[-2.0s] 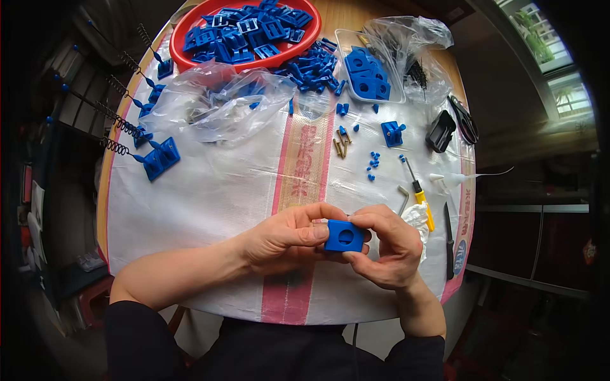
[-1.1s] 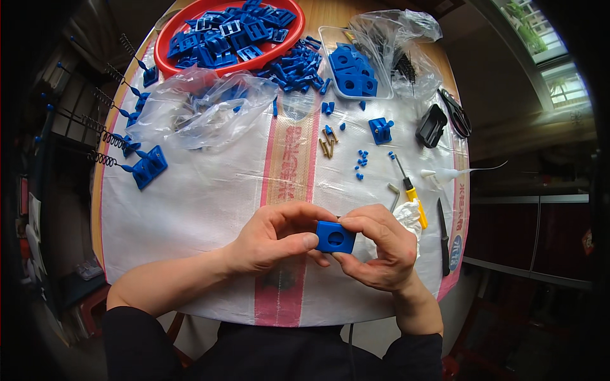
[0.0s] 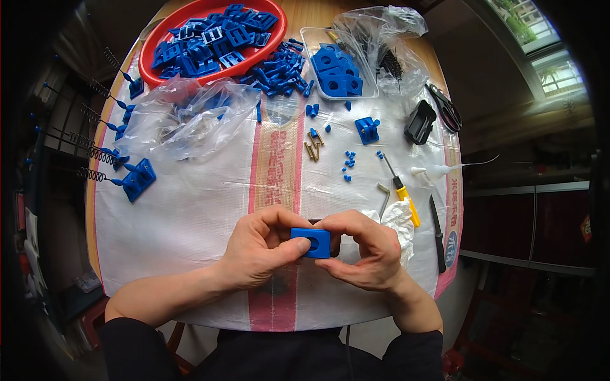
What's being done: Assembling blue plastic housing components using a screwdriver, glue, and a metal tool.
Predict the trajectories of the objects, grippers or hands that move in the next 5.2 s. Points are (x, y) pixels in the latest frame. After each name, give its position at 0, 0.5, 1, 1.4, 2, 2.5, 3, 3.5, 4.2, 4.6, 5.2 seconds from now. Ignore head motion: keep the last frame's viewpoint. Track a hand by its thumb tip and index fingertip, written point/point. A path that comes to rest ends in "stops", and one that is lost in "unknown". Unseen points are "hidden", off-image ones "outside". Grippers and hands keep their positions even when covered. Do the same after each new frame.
blue square plate with round hole: (312, 243) (312, 241) (320, 235) (324, 236) (325, 240) (324, 244) (322, 242) (324, 229) (352, 209) (349, 213) (349, 213)
blue slotted housing: (311, 242) (311, 241) (320, 237) (323, 238) (324, 241) (323, 245) (321, 243) (323, 230) (324, 235) stops
left hand: (303, 243)/(307, 226) (303, 243)/(308, 225) (307, 257)/(310, 206) (310, 260)/(311, 209) (308, 263)/(314, 218) (307, 262)/(316, 221) (307, 261)/(316, 222) (316, 251)/(318, 209) (307, 249)/(319, 222) (311, 248)/(320, 222) (311, 254)/(324, 211)
right hand: (320, 261)/(323, 222) (321, 259)/(323, 225) (325, 251)/(331, 218) (328, 253)/(334, 219) (329, 257)/(334, 223) (328, 258)/(337, 226) (328, 254)/(334, 225) (330, 246)/(336, 210) (365, 218)/(369, 193) (337, 252)/(339, 221) (335, 250)/(338, 226)

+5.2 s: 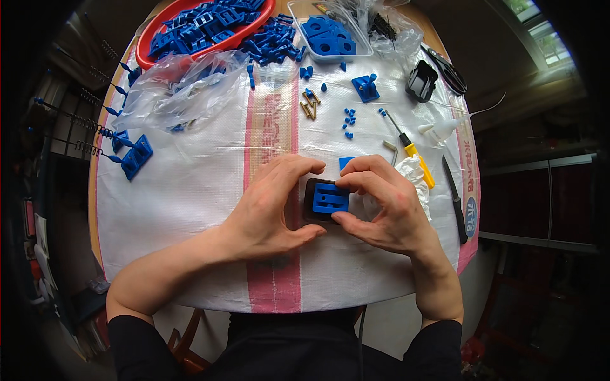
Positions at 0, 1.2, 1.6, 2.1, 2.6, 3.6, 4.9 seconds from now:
blue slotted housing: (331, 198) (328, 206) (324, 207) (324, 208) (325, 206) (321, 190) (269, 189)
dark brown square block: (322, 199) (325, 205) (324, 206) (324, 207) (325, 207) (322, 191) (269, 190)
crumpled white tissue: (405, 181) (405, 181) (405, 181) (381, 206) (386, 206) (409, 220) (409, 220)
left hand: (315, 221)/(325, 168) (315, 229)/(322, 191) (312, 230)/(321, 191) (314, 231)/(319, 195) (313, 229)/(323, 190) (309, 213)/(323, 170) (267, 211)/(269, 164)
right hand: (342, 216)/(343, 186) (344, 221)/(341, 191) (377, 191)/(378, 175) (381, 217)/(388, 208) (384, 199)/(399, 192) (438, 207)/(447, 197) (401, 174)/(410, 173)

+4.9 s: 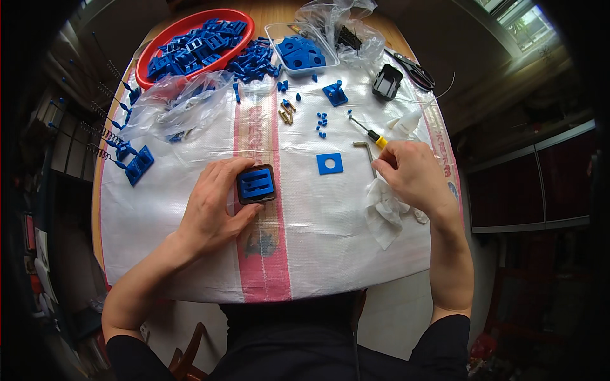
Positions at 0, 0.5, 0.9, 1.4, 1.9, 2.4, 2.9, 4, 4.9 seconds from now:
blue square plate with round hole: (330, 164) (330, 164) (330, 164) (330, 164) (330, 164) (330, 164) (330, 164) (350, 154) (350, 160)
blue slotted housing: (255, 184) (266, 183) (266, 183) (266, 183) (266, 183) (266, 183) (266, 183) (298, 180) (303, 189)
dark brown square block: (255, 185) (266, 184) (266, 185) (266, 185) (266, 185) (266, 185) (266, 185) (297, 182) (303, 190)
L-shaped metal hex key: (370, 157) (369, 157) (376, 133) (353, 163) (343, 170) (342, 171) (341, 169) (363, 159) (363, 166)
left hand: (255, 206)/(254, 163) (266, 210)/(267, 162) (273, 212)/(267, 146) (273, 210)/(266, 140) (267, 219)/(272, 148) (268, 219)/(273, 149) (268, 220)/(273, 149) (298, 203)/(308, 149) (297, 203)/(302, 172)
right hand: (374, 165)/(384, 164) (383, 165)/(390, 167) (392, 141)/(388, 136) (361, 162)/(361, 155) (347, 173)/(349, 165) (345, 174)/(347, 166) (344, 169)/(346, 163) (369, 156)/(372, 152) (366, 163)/(371, 159)

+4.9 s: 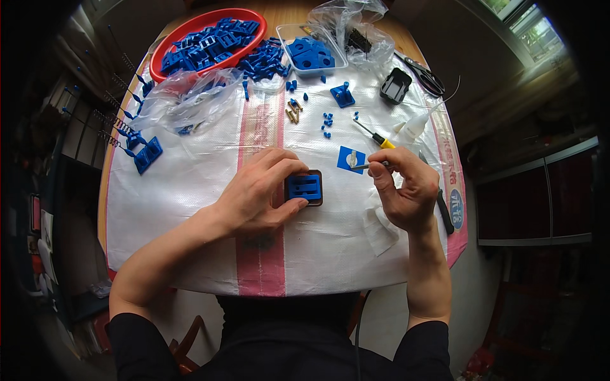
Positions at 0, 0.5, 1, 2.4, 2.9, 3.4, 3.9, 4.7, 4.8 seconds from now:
blue square plate with round hole: (352, 160) (350, 160) (350, 160) (344, 200) (344, 219) (319, 201) (322, 219) stops
blue slotted housing: (304, 187) (304, 186) (303, 182) (302, 174) stops
dark brown square block: (304, 188) (304, 187) (302, 183) (301, 174) stops
L-shaped metal hex key: (364, 167) (362, 168) (363, 168) (340, 202) (340, 219) (316, 202) (317, 220) stops
white glue bottle with long thin nozzle: (415, 127) (415, 127) (415, 127) (415, 127) (423, 130) (433, 218) (417, 259) (422, 277) (425, 278)
left hand: (298, 201)/(304, 170) (297, 201)/(307, 174) (299, 204)/(308, 162) (330, 218)/(341, 215) (330, 234)/(340, 225) (311, 226)/(319, 220) (294, 229)/(308, 218) (300, 228)/(311, 219) (301, 229)/(311, 219)
right hand: (366, 163)/(372, 160) (366, 165)/(371, 160) (367, 166)/(372, 161) (423, 146)/(440, 132) (415, 132)/(424, 130) (425, 223)/(434, 213) (407, 263)/(419, 251) (418, 277)/(432, 268) (419, 277)/(434, 267)

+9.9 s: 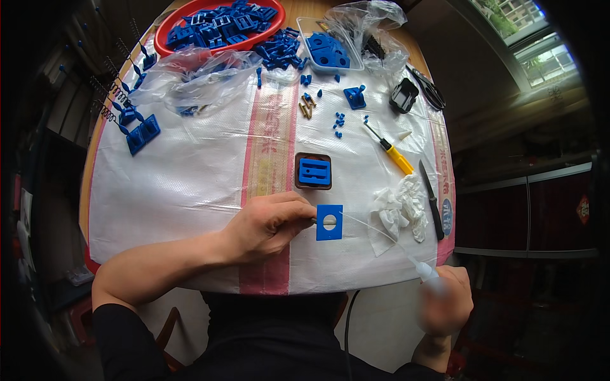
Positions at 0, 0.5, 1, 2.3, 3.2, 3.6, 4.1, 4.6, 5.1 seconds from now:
white glue bottle with long thin nozzle: (430, 276) (420, 271) (418, 270) (418, 287) (420, 286) (428, 286) stops
right hand: (420, 278)/(436, 270) (414, 275)/(429, 267) (412, 274)/(428, 265) (411, 288)/(425, 278) (413, 287)/(428, 279) (420, 287)/(434, 279) stops

